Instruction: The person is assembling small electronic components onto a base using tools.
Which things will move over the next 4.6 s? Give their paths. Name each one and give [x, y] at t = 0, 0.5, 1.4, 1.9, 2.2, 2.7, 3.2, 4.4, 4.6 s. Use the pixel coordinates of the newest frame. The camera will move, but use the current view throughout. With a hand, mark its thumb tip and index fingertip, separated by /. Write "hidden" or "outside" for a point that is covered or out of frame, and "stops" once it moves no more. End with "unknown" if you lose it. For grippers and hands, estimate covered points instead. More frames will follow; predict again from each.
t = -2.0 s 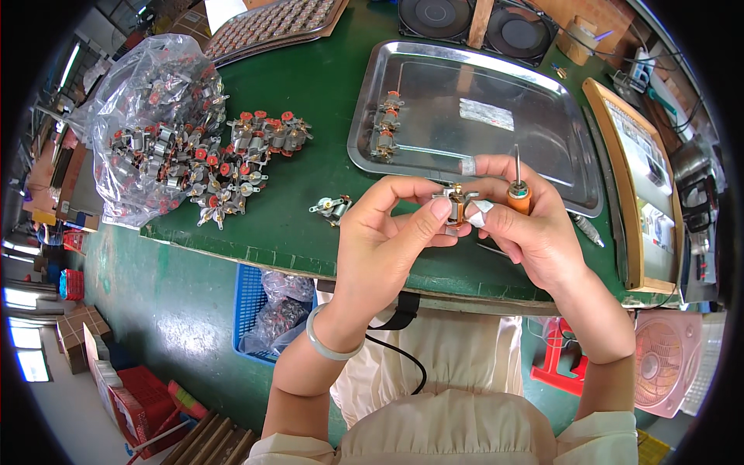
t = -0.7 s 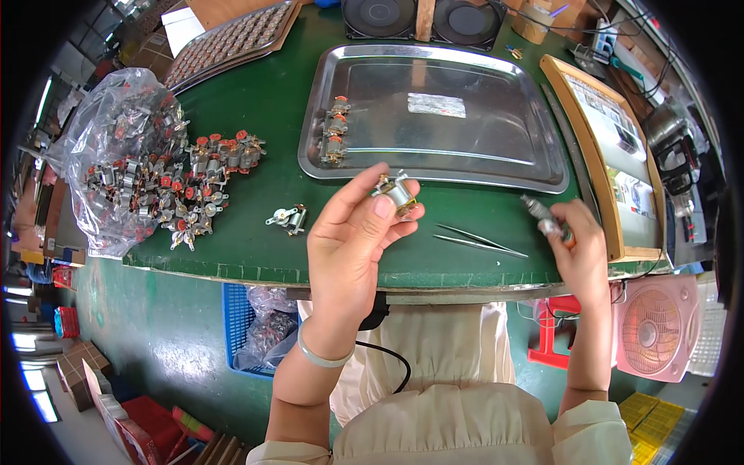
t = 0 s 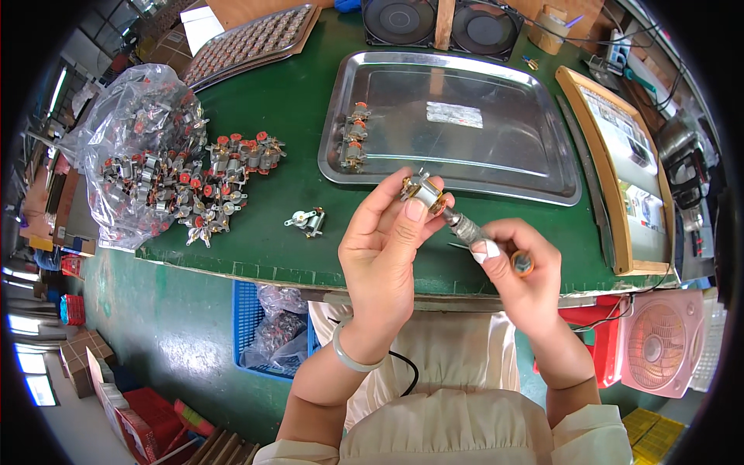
orange-handled screwdriver: [522, 264] [528, 245] [481, 252] [480, 243] [474, 240] [478, 246] [467, 258] [482, 193] [482, 188]
metal component with red cap: [425, 195] [411, 194] [406, 193] [413, 187] [408, 190] [401, 197] [400, 200] [443, 247] [443, 248]
grey tape-wrapped tool: [468, 232] [497, 226] [514, 218] stops
left hand: [414, 203]/[404, 167] [399, 200]/[393, 166] [388, 200]/[392, 166] [393, 194]/[393, 164] [394, 199]/[392, 164] [387, 215]/[373, 169] [388, 214]/[376, 171] [435, 262]/[441, 232] [435, 261]/[441, 231]
right hand: [474, 247]/[482, 241] [504, 245]/[515, 231] [473, 269]/[477, 223] [476, 263]/[478, 216] [484, 252]/[465, 229] [498, 257]/[484, 233] [488, 228]/[465, 272] [498, 193]/[490, 131] [495, 183]/[491, 131]

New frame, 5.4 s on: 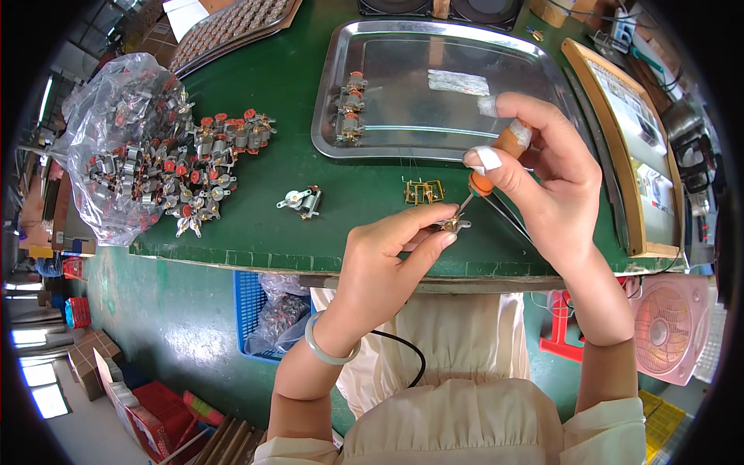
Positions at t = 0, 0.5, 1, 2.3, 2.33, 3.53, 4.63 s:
orange-handled screwdriver: [493, 166] [487, 163] [484, 158] [542, 215] [544, 213] [520, 224] [538, 263]
metal component with red cap: [451, 226] [452, 223] [452, 226] [458, 228] [459, 228] [457, 200] [427, 192]
metal tweezers: [511, 221] [511, 221] [511, 221] hidden hidden hidden [489, 223]
left hand: [445, 240]/[450, 209] [448, 239]/[450, 208] [446, 239]/[451, 208] [431, 209]/[457, 189] [432, 209]/[458, 189] [432, 205]/[428, 189] [408, 197]/[414, 182]
right hand: [493, 157]/[491, 106] [488, 150]/[467, 98] [501, 149]/[476, 94] [497, 206]/[487, 192] [499, 206]/[489, 192] [474, 241]/[462, 214] [497, 238]/[502, 212]

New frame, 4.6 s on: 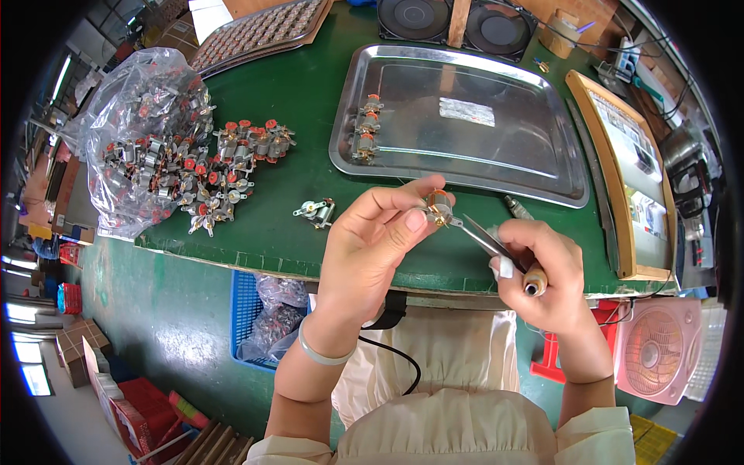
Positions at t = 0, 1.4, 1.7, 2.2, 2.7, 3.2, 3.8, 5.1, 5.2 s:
orange-handled screwdriver: [534, 280] [481, 242] [454, 226] [410, 201] [370, 181] [372, 161] [404, 224] [422, 216] [436, 203]
metal component with red cap: [438, 210] [426, 204] [384, 81] [374, 89] stops
metal component with red cap: [308, 209] [308, 209] [308, 209] [326, 209] [322, 201] [338, 210] [365, 194] [389, 195] [394, 197]
metal component with red cap: [323, 213] [323, 213] [323, 213] [339, 211] [343, 198] hidden hidden hidden hidden
left hand: [421, 214]/[427, 201] [422, 230]/[403, 177] [353, 205]/[311, 152] [327, 218]/[323, 197] [325, 213]/[320, 192] [361, 215]/[346, 174] [367, 213]/[361, 176] [376, 208]/[377, 176] [377, 208]/[378, 176]
right hand: [497, 257]/[503, 233] [457, 234]/[461, 206] [407, 91]/[402, 80] [402, 85]/[395, 75] [357, 209]/[362, 182] [332, 201]/[371, 201] [398, 206]/[391, 185] [420, 211]/[428, 195] [419, 212]/[432, 194]

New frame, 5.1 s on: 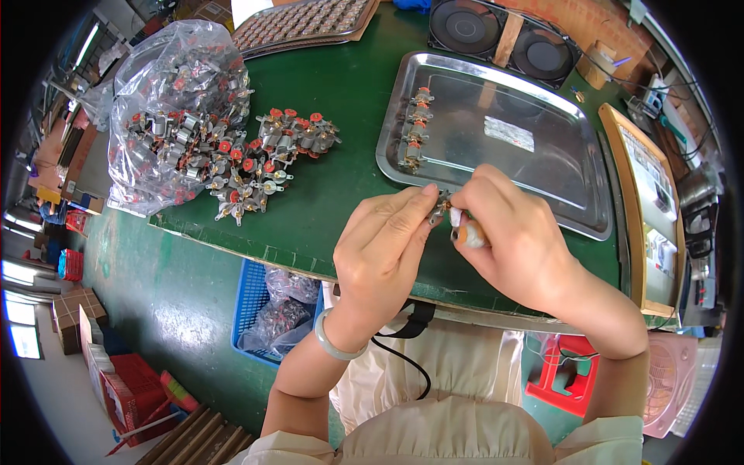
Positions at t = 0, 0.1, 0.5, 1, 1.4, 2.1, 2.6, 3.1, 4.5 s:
orange-handled screwdriver: [468, 234] [484, 223] [531, 241] [553, 252] [497, 253] [536, 210] [543, 219] [556, 236] [573, 258]
metal component with red cap: [439, 209] [445, 212] [425, 198] [448, 220] [441, 218] [474, 229] [483, 229] [489, 229] [505, 216]
small brass frame: [478, 232] [478, 232] [478, 232] [478, 232] [481, 231] [478, 226] [487, 226] [484, 227] [509, 220]
left hand: [422, 219]/[431, 188] [423, 219]/[433, 189] [431, 215]/[416, 180] [431, 211]/[437, 202] [426, 214]/[429, 204] [466, 225]/[461, 211] [470, 220]/[468, 210] [482, 238]/[472, 213] [491, 221]/[485, 178]
right hand: [465, 228]/[478, 214] [465, 229]/[483, 214] [514, 255]/[522, 234] [535, 258]/[541, 233] [494, 248]/[484, 204] [501, 226]/[491, 182] [502, 232]/[499, 183] [515, 239]/[530, 188] [540, 267]/[539, 277]

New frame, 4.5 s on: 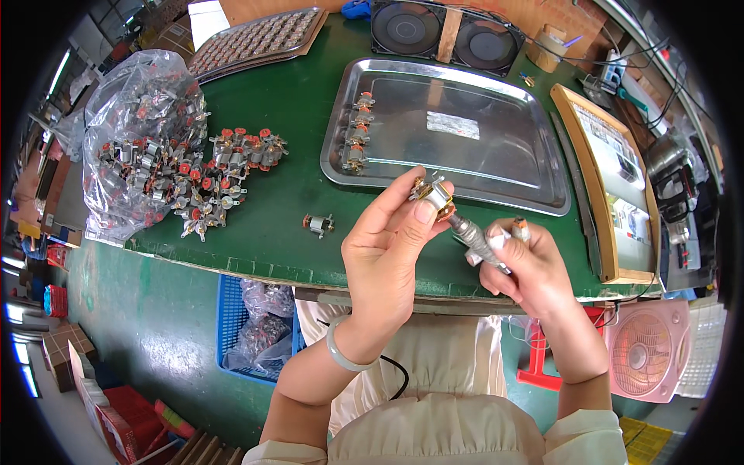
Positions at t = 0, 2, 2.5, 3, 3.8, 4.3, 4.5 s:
orange-handled screwdriver: [520, 232] hidden [520, 260] [455, 246] [461, 243] [452, 252] [452, 264]
metal component with red cap: [434, 198] [417, 201] [393, 196] [383, 193] [385, 197] [386, 199] [393, 205]
grey tape-wrapped tool: [475, 241] [509, 242] stops
small brass frame: [442, 202] [429, 195] [402, 190] [388, 189] [392, 189] [393, 193] [399, 198]
left hand: [424, 206]/[418, 167] [405, 205]/[402, 169] [376, 202]/[382, 171] [367, 200]/[372, 174] [374, 209]/[359, 171] [374, 214]/[361, 173] [380, 218]/[369, 176]

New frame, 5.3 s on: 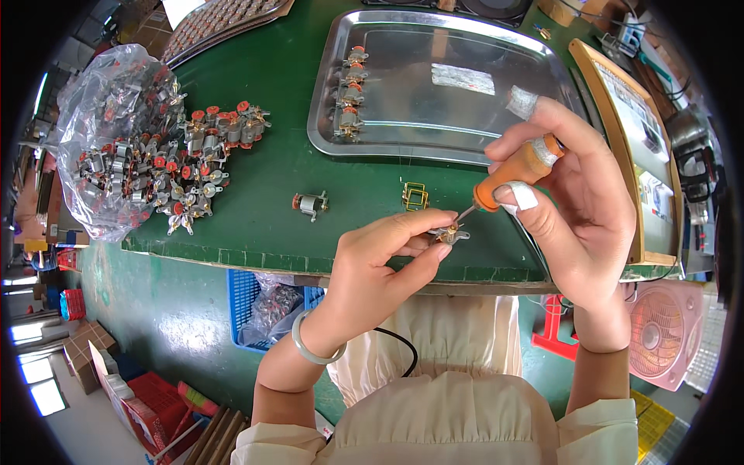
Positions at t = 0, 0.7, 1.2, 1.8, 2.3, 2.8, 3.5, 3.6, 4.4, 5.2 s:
orange-handled screwdriver: [509, 177] [500, 174] [494, 167] [495, 160] [493, 167] [553, 206] [536, 240] [537, 245] [498, 249] [491, 235]
metal component with red cap: [449, 235] [445, 233] [447, 231] [447, 226] [447, 227] [440, 218] [462, 217] [461, 217] [421, 173] [411, 167]
small brass frame: hidden hidden hidden hidden hidden hidden [461, 213] [459, 213] [431, 180] [421, 175]
left hand: [441, 251]/[447, 215] [433, 248]/[440, 215] [443, 246]/[446, 214] [447, 242]/[447, 209] [446, 244]/[447, 211] [433, 230]/[439, 192] [447, 220]/[455, 180] [448, 222]/[453, 180] [403, 185]/[406, 145] [397, 180]/[397, 141]
right hand: [508, 198]/[524, 99] [516, 182]/[512, 95] [495, 161]/[494, 90] [492, 139]/[487, 88] [513, 162]/[493, 127] [540, 196]/[539, 181] [528, 203]/[498, 196] [536, 203]/[502, 197] [483, 262]/[498, 234] [483, 247]/[489, 212]

